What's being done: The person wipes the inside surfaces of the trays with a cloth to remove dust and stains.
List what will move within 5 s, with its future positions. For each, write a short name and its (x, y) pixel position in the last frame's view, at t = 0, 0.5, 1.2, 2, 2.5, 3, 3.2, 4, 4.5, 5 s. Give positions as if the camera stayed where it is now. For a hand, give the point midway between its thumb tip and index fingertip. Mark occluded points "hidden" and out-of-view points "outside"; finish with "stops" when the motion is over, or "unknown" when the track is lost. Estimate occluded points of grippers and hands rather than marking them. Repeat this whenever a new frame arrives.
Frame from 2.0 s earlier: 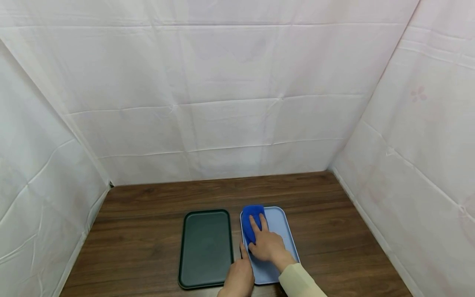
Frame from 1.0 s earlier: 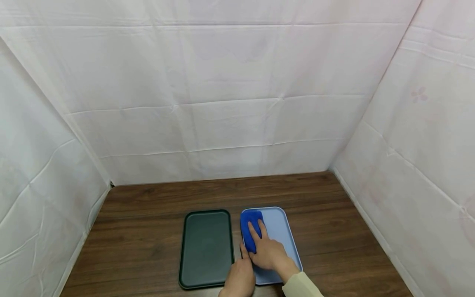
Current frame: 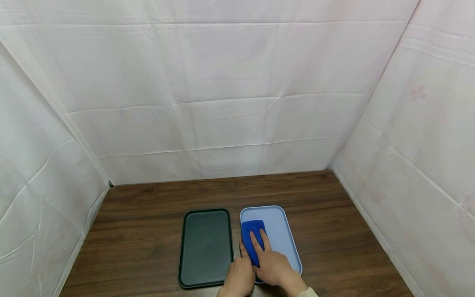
blue cloth: (253, 241) (255, 245) (261, 248) (275, 248) (279, 247) (279, 246) (279, 244) (277, 234) (276, 229) (274, 224)
right hand: (252, 245) (252, 250) (258, 251) (273, 250) (277, 250) (277, 249) (277, 246) (275, 236) (274, 231) (273, 226)

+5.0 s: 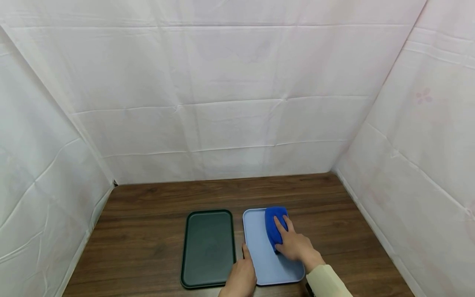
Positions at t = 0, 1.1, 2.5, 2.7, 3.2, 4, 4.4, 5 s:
blue cloth: (277, 226) (272, 225) (255, 225) (254, 225) (253, 228) (254, 237) (255, 242) (256, 246)
right hand: (276, 228) (270, 228) (252, 228) (251, 229) (251, 233) (252, 243) (253, 247) (253, 251)

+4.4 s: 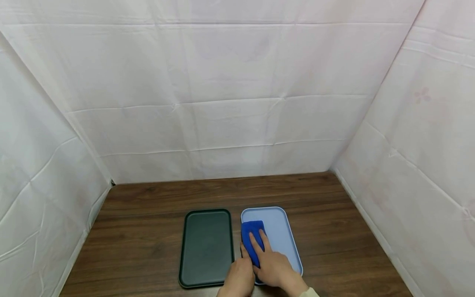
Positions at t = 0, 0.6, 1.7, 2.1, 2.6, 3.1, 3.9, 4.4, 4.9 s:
blue cloth: (253, 241) (255, 246) (264, 247) (269, 247) (276, 247) (277, 247) (271, 242) (264, 237) (260, 233)
right hand: (251, 246) (251, 251) (262, 251) (267, 251) (273, 251) (275, 250) (269, 245) (263, 240) (258, 236)

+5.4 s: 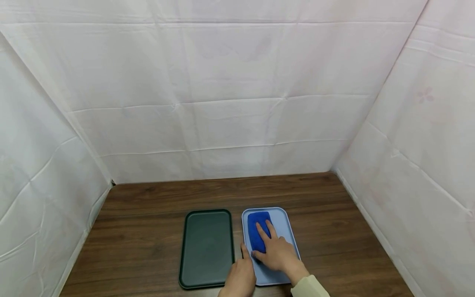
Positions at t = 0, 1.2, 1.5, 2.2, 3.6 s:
blue cloth: (259, 232) (267, 227) (273, 223) (291, 219) (313, 212)
right hand: (256, 234) (266, 228) (273, 224) (289, 218) (311, 214)

